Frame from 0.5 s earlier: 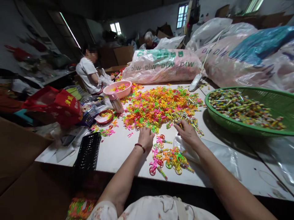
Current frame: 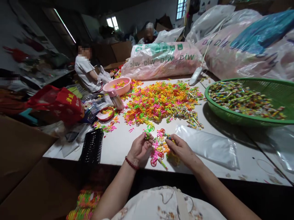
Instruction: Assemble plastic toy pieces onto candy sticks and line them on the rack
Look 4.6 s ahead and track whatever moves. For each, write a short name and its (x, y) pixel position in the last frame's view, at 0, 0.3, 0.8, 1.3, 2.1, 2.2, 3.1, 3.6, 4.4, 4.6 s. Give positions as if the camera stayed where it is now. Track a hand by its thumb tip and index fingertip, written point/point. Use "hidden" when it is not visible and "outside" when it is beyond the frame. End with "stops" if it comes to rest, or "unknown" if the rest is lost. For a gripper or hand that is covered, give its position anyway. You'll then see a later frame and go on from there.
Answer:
green toy bicycle: (149, 131) (156, 144) (151, 152) (154, 153) (157, 151) (157, 151) (163, 145) hidden hidden hidden
green toy bicycle with yellow wheels: hidden hidden hidden hidden hidden hidden (144, 124) (145, 148) stops
green toy bicycle with dark wheels: hidden hidden hidden hidden hidden hidden (148, 126) (145, 129) stops
clear candy stick: (168, 137) (163, 137) (156, 149) (160, 152) (164, 156) (164, 156) hidden hidden hidden hidden
clear candy stick: hidden hidden hidden hidden hidden hidden (181, 145) (169, 149) (169, 147) (165, 151)
left hand: (147, 132)/(149, 136) (152, 141)/(156, 145) (152, 142)/(150, 146) (153, 142)/(153, 144) (154, 142)/(154, 143) (153, 142)/(153, 143) (149, 127)/(148, 128) (145, 130)/(143, 130) (116, 124)/(114, 122) (140, 140)/(137, 138)
right hand: (165, 140)/(166, 143) (161, 137)/(162, 141) (155, 157)/(150, 150) (159, 150)/(159, 154) (158, 154)/(161, 163) (158, 155)/(161, 164) (170, 146)/(170, 152) (163, 148)/(165, 149) (168, 151)/(165, 146) (163, 152)/(161, 148)

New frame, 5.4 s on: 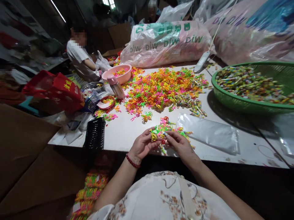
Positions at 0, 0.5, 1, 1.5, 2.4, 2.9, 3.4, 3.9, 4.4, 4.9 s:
green toy bicycle with yellow wheels: (154, 134) (159, 137) (159, 140) (161, 142) (162, 143) (162, 142) (162, 144) (160, 143) hidden hidden
green toy bicycle with dark wheels: (147, 117) (147, 117) (147, 117) (147, 117) (147, 117) (147, 117) (147, 117) (147, 117) (148, 115) (139, 120)
clear candy stick: (168, 134) (168, 137) (168, 137) (165, 141) (165, 142) (165, 141) (165, 141) (162, 141) hidden hidden
left hand: (153, 134)/(155, 129) (150, 128)/(156, 133) (157, 130)/(155, 133) (160, 132)/(159, 133) (157, 133)/(158, 131) (158, 134)/(159, 132) (157, 134)/(159, 133) (156, 132)/(157, 131) (150, 117)/(149, 115) (141, 122)/(138, 120)
right hand: (166, 136)/(164, 133) (167, 139)/(164, 138) (166, 140)/(164, 138) (165, 141)/(165, 146) (166, 141)/(163, 141) (164, 142)/(164, 143) (166, 142)/(164, 142) (162, 146)/(158, 145) (174, 124)/(171, 122) (169, 111)/(170, 109)

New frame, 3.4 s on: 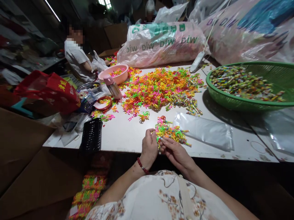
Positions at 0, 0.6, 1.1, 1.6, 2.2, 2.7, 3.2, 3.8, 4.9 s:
green toy bicycle with dark wheels: (144, 117) (144, 117) (145, 114) (136, 119) (133, 121) (138, 123) (136, 125) (135, 132) (148, 134)
orange toy bicycle with green wheel: hidden hidden hidden (137, 119) (132, 118) (136, 118) (132, 124) (134, 123) (134, 123)
clear candy stick: hidden hidden hidden hidden (176, 104) (165, 115) (149, 129) (147, 121) (151, 129)
left hand: (154, 133)/(156, 132) (153, 131)/(154, 130) (147, 117)/(146, 115) (138, 121)/(135, 120) (137, 119)/(135, 120) (138, 120)/(138, 121) (139, 123)/(138, 126) (135, 124)/(134, 126) (146, 126)/(147, 125)
right hand: (163, 140)/(161, 141) (159, 144)/(155, 143) (170, 122)/(167, 120) (165, 110)/(167, 108) (174, 110)/(175, 108) unknown

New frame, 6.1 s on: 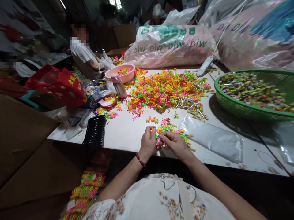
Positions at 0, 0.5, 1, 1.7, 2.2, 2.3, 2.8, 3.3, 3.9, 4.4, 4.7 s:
green toy bicycle with dark wheels: (158, 139) (161, 132) (165, 129) hidden hidden hidden hidden hidden hidden hidden hidden
orange toy bicycle with green wheel: (152, 120) (153, 120) (148, 118) (150, 125) (152, 130) (152, 132) (156, 134) (158, 137) (152, 130) stops
orange toy bicycle with pink and red wheels: hidden hidden hidden hidden hidden hidden hidden hidden hidden (140, 111) (143, 116)
clear candy stick: hidden hidden (198, 111) (172, 120) (157, 132) (160, 134) (161, 136) (163, 137) hidden hidden hidden
clear candy stick: hidden hidden hidden hidden hidden hidden hidden hidden hidden (194, 110) (178, 121)
left hand: (154, 129)/(155, 129) (152, 119)/(153, 118) (149, 123)/(149, 120) (151, 125)/(150, 124) (153, 125)/(155, 130) (152, 125)/(152, 128) (154, 127)/(155, 132) (156, 128)/(156, 133) (149, 122)/(149, 128) (143, 114)/(141, 113) (143, 114)/(140, 117)
right hand: (159, 136)/(159, 140) (164, 129)/(165, 131) (195, 115)/(196, 113) (172, 120)/(168, 119) (158, 138)/(152, 131) (159, 138)/(155, 130) (159, 135)/(159, 138) (161, 138)/(161, 138) (185, 117)/(184, 117) (192, 114)/(192, 113) (177, 122)/(176, 120)

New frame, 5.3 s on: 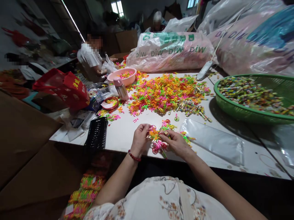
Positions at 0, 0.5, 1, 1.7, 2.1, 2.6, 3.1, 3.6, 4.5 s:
orange toy bicycle with pink and red wheels: (153, 132) (156, 139) (159, 137) (161, 140) (167, 144) (211, 134) stops
clear candy stick: (164, 133) (164, 138) (164, 139) (165, 143) (172, 147) (189, 144) (206, 141) (222, 139) (222, 139)
clear candy stick: hidden hidden hidden hidden hidden hidden hidden (180, 122) (175, 135)
clear candy stick with white cap: hidden hidden hidden hidden hidden hidden hidden (185, 117) (191, 138)
left hand: (151, 125)/(150, 127) (160, 133)/(162, 136) (156, 130)/(156, 136) (159, 132)/(158, 138) (166, 134)/(165, 140) (167, 120)/(166, 122) (161, 104)/(160, 103) (152, 111)/(149, 110) (157, 126)/(153, 126)
right hand: (160, 135)/(160, 138) (165, 140)/(159, 133) (163, 140)/(165, 147) (164, 142)/(166, 150) (171, 147)/(168, 152) (215, 121)/(215, 122) (202, 118)/(200, 117) (181, 118)/(180, 119) (174, 134)/(174, 137)

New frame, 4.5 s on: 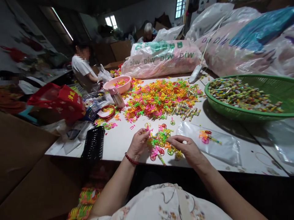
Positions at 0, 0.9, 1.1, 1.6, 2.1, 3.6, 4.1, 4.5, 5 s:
pink toy bicycle with yellow wheels: (148, 130) (158, 145) (160, 148) (161, 150) (161, 151) (187, 132) stops
pink toy bicycle with green wheel: hidden hidden hidden hidden hidden hidden (130, 121) (124, 129) (127, 129)
orange toy bicycle with pale wheels: hidden hidden hidden hidden hidden hidden hidden (130, 132) (133, 137)
clear candy stick: (169, 140) (165, 144) (166, 146) (166, 147) (165, 151) hidden (195, 136) stops
clear candy stick with white cap: (184, 142) (179, 144) (179, 144) (178, 148) (179, 150) (193, 142) (182, 151) (176, 153) (176, 156)
left hand: (151, 133)/(148, 132) (159, 138)/(157, 138) (160, 138)/(157, 139) (160, 140)/(158, 142) (160, 139)/(159, 143) (122, 125)/(123, 122) (132, 126)/(133, 124) (122, 132)/(120, 129) (124, 131)/(121, 129)
right hand: (168, 140)/(168, 143) (165, 145)/(163, 144) (167, 141)/(166, 144) (165, 146)/(166, 147) (166, 147)/(166, 149) (189, 141)/(188, 133) (179, 149)/(175, 144) (173, 150)/(168, 146) (171, 154)/(167, 151)

